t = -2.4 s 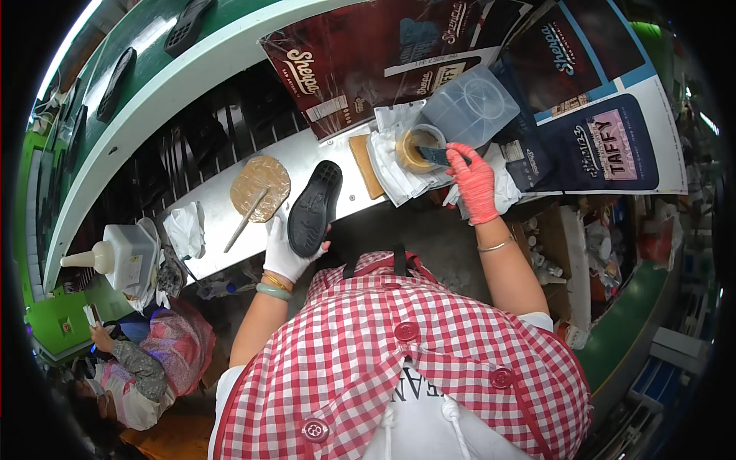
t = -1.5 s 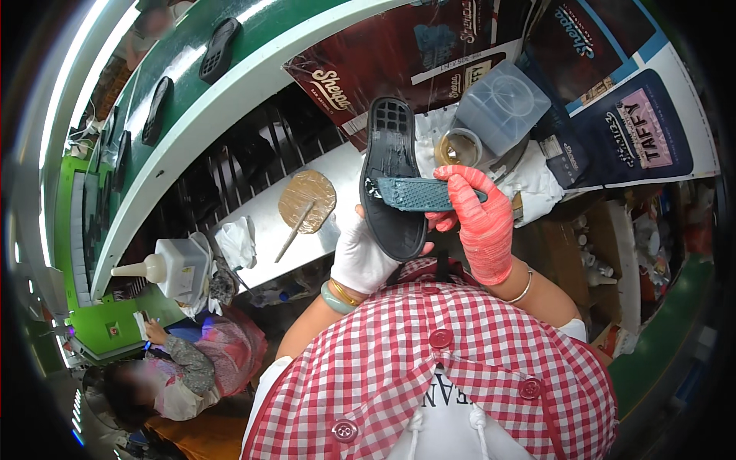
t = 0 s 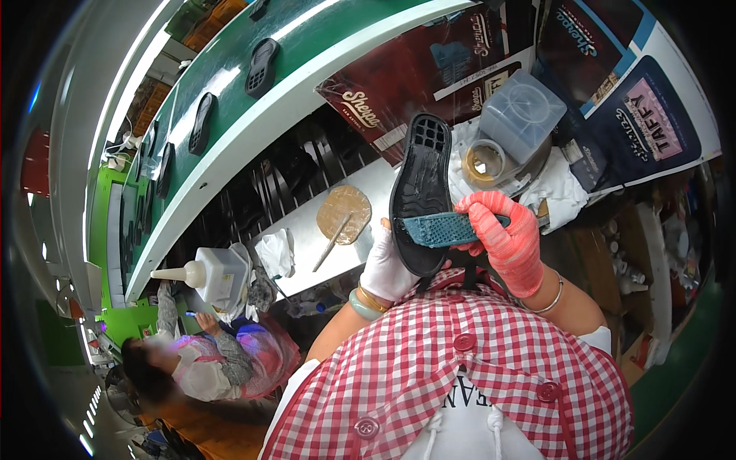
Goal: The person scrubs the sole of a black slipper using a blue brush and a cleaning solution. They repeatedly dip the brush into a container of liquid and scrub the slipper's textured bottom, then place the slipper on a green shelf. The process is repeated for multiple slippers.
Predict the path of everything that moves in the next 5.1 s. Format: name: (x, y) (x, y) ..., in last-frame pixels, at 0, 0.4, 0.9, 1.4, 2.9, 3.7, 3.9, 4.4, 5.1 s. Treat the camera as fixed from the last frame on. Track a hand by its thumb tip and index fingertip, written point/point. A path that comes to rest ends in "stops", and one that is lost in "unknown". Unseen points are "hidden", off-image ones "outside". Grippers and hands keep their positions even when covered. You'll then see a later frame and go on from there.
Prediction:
blue brush: (446, 229) (439, 255) (424, 249) (444, 241) (531, 168) (538, 192) (544, 187) (534, 160) (499, 165)
black slipper sole: (421, 193) (430, 209) (433, 250) (441, 246) outside hidden hidden hidden hidden
black slipper sole: hidden hidden hidden hidden (281, 58) (281, 58) (281, 58) (297, 70) (390, 219)
left hand: (375, 215)/(424, 201) (381, 216)/(427, 205) (411, 214)/(446, 229) (410, 213)/(435, 232) (301, 37)/(288, 33) outside outside (324, 35)/(303, 20) (378, 236)/(371, 199)
right hand: (475, 207)/(460, 208) (461, 234)/(450, 233) (428, 221)/(427, 228) (444, 220)/(442, 224) (568, 164)/(552, 160) (575, 205)/(562, 201) (578, 202)/(566, 197) (574, 168)/(557, 163) (513, 158)/(510, 156)

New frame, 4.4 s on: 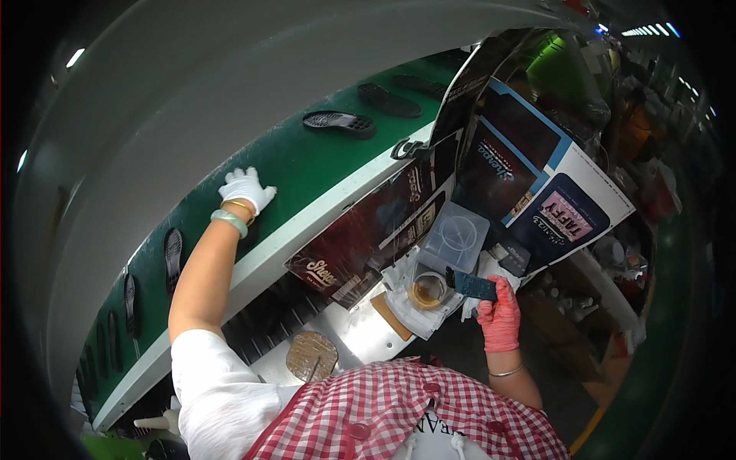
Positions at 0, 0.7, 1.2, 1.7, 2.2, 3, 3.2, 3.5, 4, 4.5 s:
blue brush: (473, 285) (442, 291) (434, 289) (414, 325) (388, 362) (395, 393) (397, 392) (392, 394) (385, 399) (417, 378)
black slipper sole: (245, 224) (361, 358) (369, 364) (358, 358) (362, 357) (375, 355) (391, 356) (401, 376) (407, 384) (400, 378)
left hand: (271, 191)/(249, 171) (363, 379)/(345, 349) (360, 382)/(362, 359) (332, 374)/(354, 354) (326, 384)/(357, 355) (332, 372)/(366, 348) (338, 363)/(383, 347) (353, 357)/(401, 355) (378, 366)/(401, 367) (366, 359)/(395, 368)
right hand: (505, 281)/(491, 280) (452, 283)/(449, 280) (442, 282)/(441, 279) (436, 303)/(427, 306) (404, 342)/(394, 343) (403, 377)/(396, 378) (399, 373)/(394, 375) (387, 379)/(385, 379) (380, 387)/(379, 386) (424, 358)/(421, 362)

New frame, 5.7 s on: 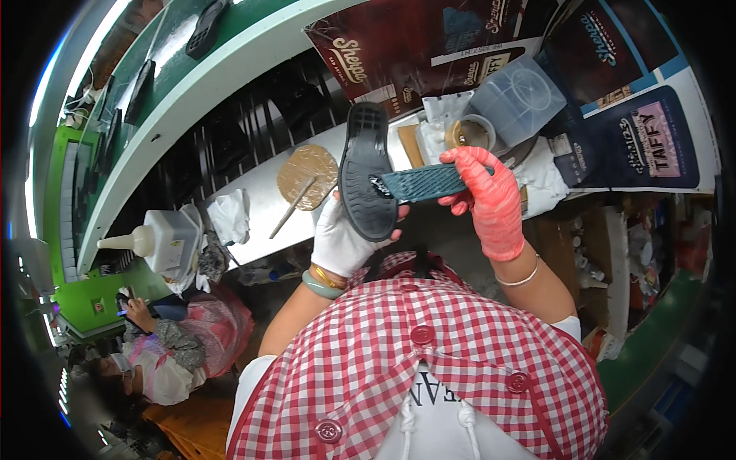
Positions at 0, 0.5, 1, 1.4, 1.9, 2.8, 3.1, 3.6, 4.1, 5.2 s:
blue brush: (424, 183) (409, 182) (428, 140) (416, 180) (412, 217) (400, 221) (415, 223) (444, 221) (411, 228) (490, 134)
black slipper sole: (368, 172) (375, 168) (373, 174) (373, 174) (380, 171) (405, 222) (401, 225) (386, 227) (388, 219) outside
black slipper sole: (206, 26) (206, 26) (206, 26) (206, 26) (206, 26) (206, 26) (206, 26) (206, 26) (206, 26) outside
left hand: (332, 189)/(377, 178) (343, 201)/(392, 177) (352, 228)/(393, 195) (345, 210)/(393, 191) (337, 186)/(387, 177) (373, 186)/(405, 210) (374, 185)/(399, 215) (353, 183)/(384, 218) (356, 184)/(393, 211) (259, 1)/(235, 7)
right hand: (464, 157)/(446, 158) (445, 168)/(429, 160) (462, 121)/(444, 119) (449, 153)/(431, 159) (438, 195)/(424, 198) (400, 198)/(398, 198) (417, 199)/(414, 200) (461, 197)/(453, 199) (443, 255)/(434, 235) (523, 156)/(516, 141)

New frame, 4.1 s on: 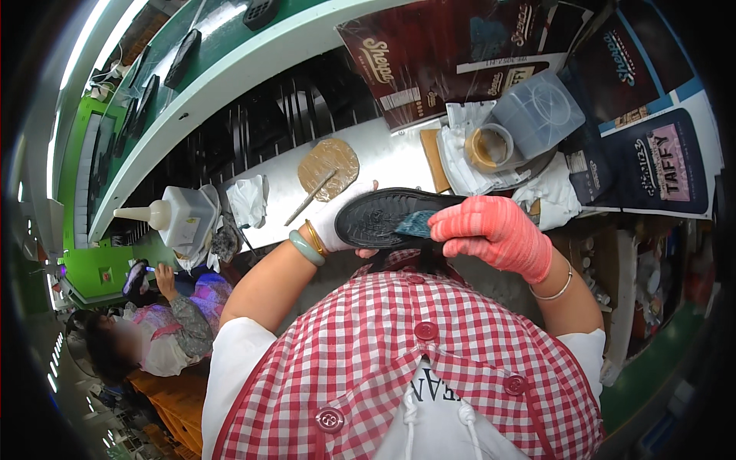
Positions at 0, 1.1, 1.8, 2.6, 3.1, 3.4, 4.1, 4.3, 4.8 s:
blue brush: (419, 224) (502, 142) (501, 155) (498, 153) (430, 173) (420, 173) (406, 216) (405, 221) (386, 220)
black slipper sole: (400, 219) outside stops
black slipper sole: (261, 10) outside (361, 166) (381, 186) (381, 178) (388, 176) (396, 169) (407, 185) (404, 229)
left hand: (371, 180)/(405, 210) outside/(267, 2) (356, 194)/(373, 164) (361, 194)/(379, 182) (330, 177)/(384, 177) (330, 176)/(385, 170) (340, 161)/(399, 155) (354, 161)/(412, 169) (390, 177)/(425, 203)
right hand: (448, 254)/(440, 233) (532, 165)/(527, 151) (524, 149)/(522, 149) (515, 149)/(514, 149) (468, 153)/(453, 155) (451, 154)/(438, 157) (430, 202)/(421, 198) (428, 204)/(418, 202) (388, 195)/(389, 196)

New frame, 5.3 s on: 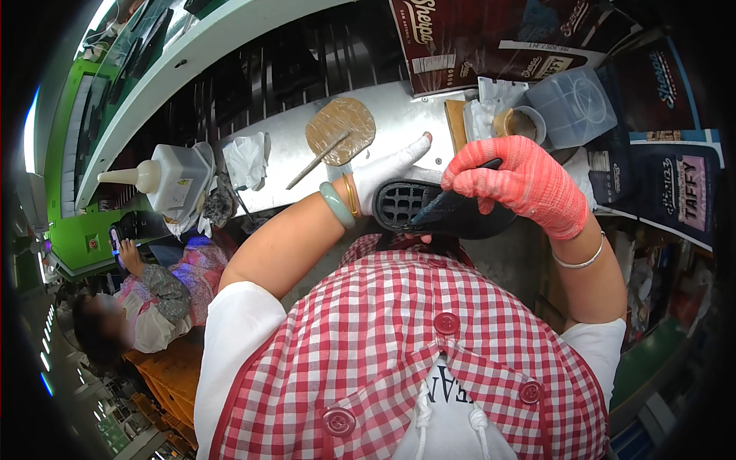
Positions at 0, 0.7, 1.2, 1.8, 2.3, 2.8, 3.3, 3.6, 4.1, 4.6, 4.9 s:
blue brush: (439, 204) (542, 144) (528, 140) (476, 159) (497, 156) (535, 117) (502, 174) (492, 196) (476, 207) (461, 196) (475, 203)
black slipper sole: (443, 210) (377, 143) (397, 170) (430, 135) (444, 138) (449, 154) (453, 143) (453, 143) (453, 160) (444, 197) (454, 200)
left hand: (427, 135)/(457, 182) (342, 142)/(375, 132) (369, 172)/(401, 177) (393, 152)/(440, 149) (417, 181)/(455, 163) (418, 208)/(451, 182) (422, 171)/(457, 165) (409, 150)/(454, 155) (402, 144)/(450, 159) (435, 156)/(460, 169) (426, 149)/(455, 179)
right hand: (460, 180)/(452, 182) (564, 145)/(560, 140) (544, 139)/(541, 137) (519, 153)/(500, 143) (537, 158)/(524, 142) (569, 118)/(554, 110) (537, 165)/(517, 163) (524, 184)/(507, 182) (504, 192)/(485, 190) (468, 172)/(458, 169) (490, 177)/(477, 179)

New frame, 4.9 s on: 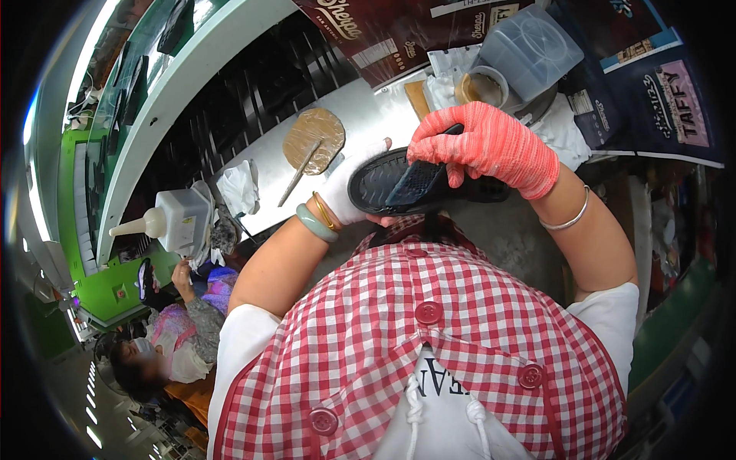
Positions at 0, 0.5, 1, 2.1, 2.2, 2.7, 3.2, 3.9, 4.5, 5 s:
blue brush: (417, 179) (436, 186) (466, 186) (431, 155) (460, 135) (445, 129) (453, 150) (505, 83) (509, 93) (496, 98)
black slipper sole: (423, 182) (420, 190) (406, 193) (379, 124) (379, 119) (381, 104) (391, 86) outside stops
black slipper sole: (176, 24) (176, 24) (176, 24) (176, 24) (176, 24) (176, 24) (176, 24) (176, 24) (145, 15) (290, 116)
left hand: (376, 139)/(415, 160) (382, 144)/(416, 173) (368, 146)/(407, 177) (324, 144)/(381, 132) (324, 150)/(380, 133) (342, 154)/(371, 116) (362, 134)/(375, 99) outside (143, 53)/(160, 34) (265, 167)/(282, 132)
right hand: (422, 148)/(417, 154) (445, 162)/(441, 163) (489, 159)/(480, 163) (474, 152)/(465, 134) (512, 117)/(497, 104) (472, 110)/(466, 104) (485, 130)/(478, 124) (580, 124)/(567, 91) (551, 99)/(544, 92) (512, 89)/(512, 91)

